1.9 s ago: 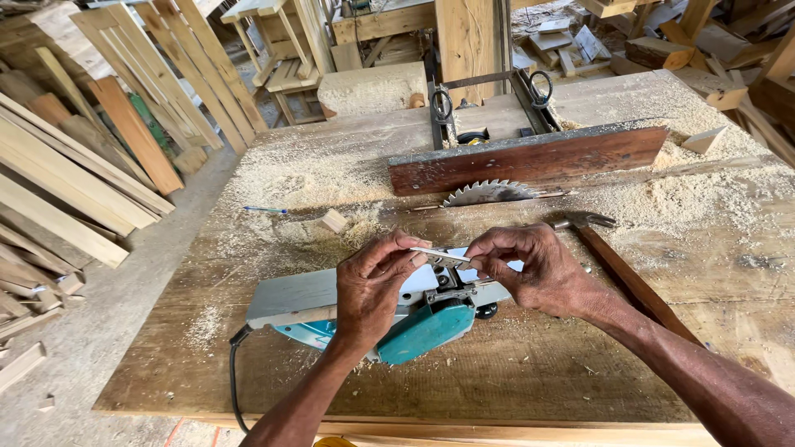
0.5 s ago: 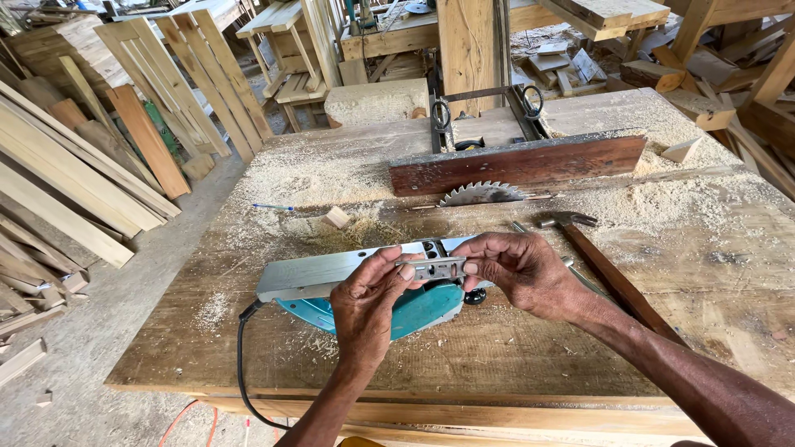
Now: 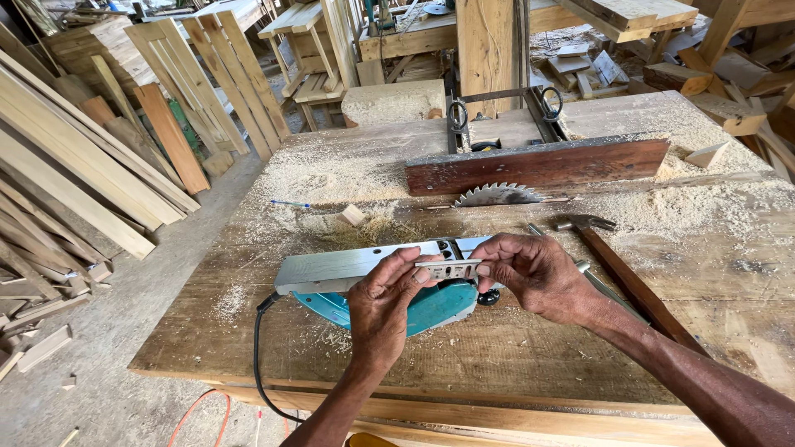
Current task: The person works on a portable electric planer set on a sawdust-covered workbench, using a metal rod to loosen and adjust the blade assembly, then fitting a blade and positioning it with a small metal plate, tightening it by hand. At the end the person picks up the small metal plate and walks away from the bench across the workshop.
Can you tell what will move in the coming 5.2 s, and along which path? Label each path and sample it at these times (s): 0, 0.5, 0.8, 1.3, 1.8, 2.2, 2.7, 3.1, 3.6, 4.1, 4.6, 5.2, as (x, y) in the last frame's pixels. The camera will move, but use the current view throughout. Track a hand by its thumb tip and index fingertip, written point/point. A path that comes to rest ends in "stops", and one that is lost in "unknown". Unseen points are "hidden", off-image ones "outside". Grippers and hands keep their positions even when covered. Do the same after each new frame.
slotted metal planer blade plate: (447, 269) (450, 273) (435, 280) (437, 275) (428, 251) (431, 245) (427, 247) (422, 248) (429, 241) (431, 243) stops
slotted metal planer blade plate: hidden hidden (531, 279) (525, 245) (518, 206) (458, 225) (446, 233) (441, 231) (431, 243) (428, 242) (426, 249) (459, 215)
left hand: (422, 275)/(419, 250) (424, 279)/(422, 258) (410, 285)/(409, 267) (412, 280)/(415, 263) (406, 268)/(402, 247) stops
right hand: (484, 271)/(469, 265) (507, 252)/(488, 253) (555, 270)/(557, 285) (531, 273)/(543, 277) (540, 220)/(531, 215) (485, 246)/(474, 227) (472, 247)/(460, 242) (469, 251)/(457, 247) (458, 266)/(447, 256) (452, 269)/(445, 259) (456, 277)/(442, 263) (476, 238)/(473, 228)

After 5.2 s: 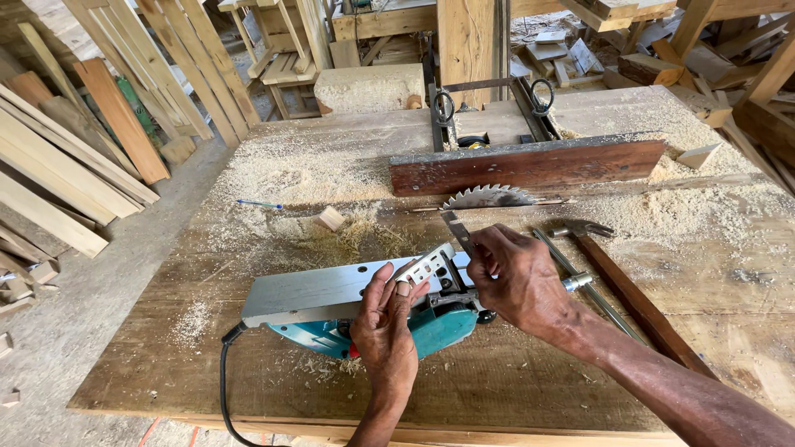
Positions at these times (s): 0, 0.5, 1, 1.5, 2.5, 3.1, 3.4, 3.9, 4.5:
slotted metal planer blade plate: (425, 267) (423, 268) (433, 276) (433, 279) (468, 300) (462, 303) (456, 300) (461, 301) (449, 289)
slotted metal planer blade plate: (460, 235) (454, 248) (475, 225) (463, 248) (466, 272) (459, 266) (458, 264) (459, 263) (435, 255)
left hand: (401, 288)/(392, 265) (400, 289)/(391, 266) (408, 294)/(398, 269) (409, 292)/(402, 269) (445, 287)/(442, 257) (436, 282)/(434, 257) (431, 281)/(421, 258) (438, 283)/(436, 263) (417, 273)/(413, 259)
right hand: (477, 259)/(474, 248) (472, 274)/(465, 257) (506, 243)/(493, 235) (496, 260)/(477, 249) (489, 262)/(475, 276) (477, 274)/(479, 293) (484, 260)/(483, 285) (487, 262)/(486, 283) (474, 289)/(458, 288)

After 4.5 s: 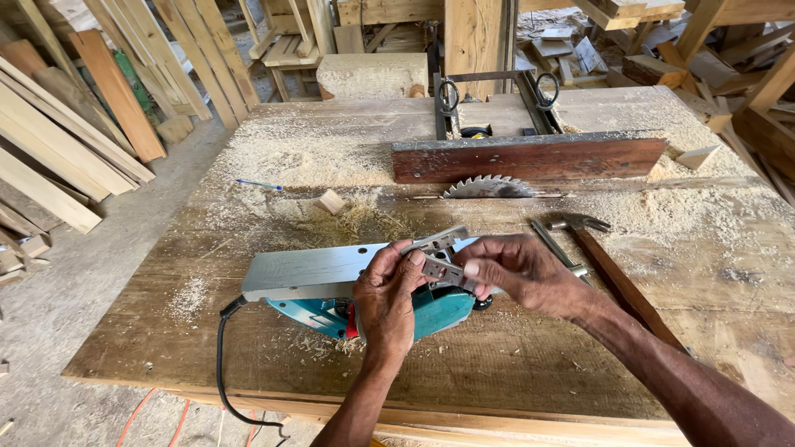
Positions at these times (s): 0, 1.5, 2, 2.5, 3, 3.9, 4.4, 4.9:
slotted metal planer blade plate: (448, 273) (477, 240) (465, 247) (467, 244) (473, 241) (462, 254) stops
slotted metal planer blade plate: (436, 240) (441, 242) (433, 246) (436, 245) (438, 246) (432, 252) stops
right hand: (473, 273)/(458, 272) (480, 234)/(481, 229) (467, 241)/(467, 236) (469, 238)/(471, 236) (479, 235)/(480, 232) (466, 251)/(461, 248) (466, 250)/(462, 244) (460, 254)/(458, 248)

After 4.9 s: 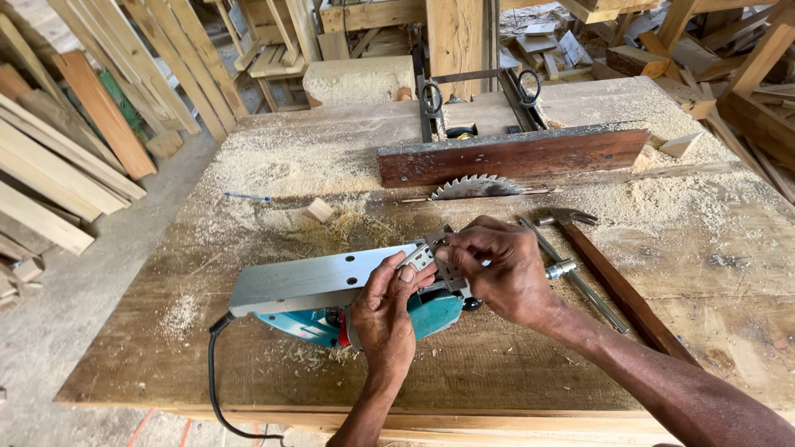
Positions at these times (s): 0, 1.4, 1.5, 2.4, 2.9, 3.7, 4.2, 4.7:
slotted metal planer blade plate: (446, 258) (435, 272) (443, 267) (437, 230) (433, 249) (456, 276) (483, 290) (457, 272)
slotted metal planer blade plate: (417, 258) (414, 264) (416, 265) (409, 248) (415, 267) (451, 279) (479, 293) (454, 273)
left hand: (407, 271)/(405, 251) (420, 276)/(411, 245) (416, 275)/(407, 246) (392, 265)/(394, 248) (402, 282)/(393, 263) (443, 310)/(427, 264) (469, 334)/(452, 276) (461, 305)/(426, 256)
right hand: (444, 255)/(442, 250) (434, 272)/(432, 259) (441, 262)/(440, 253) (459, 226)/(458, 225) (466, 227)/(463, 234) (658, 336)/(666, 322) unknown

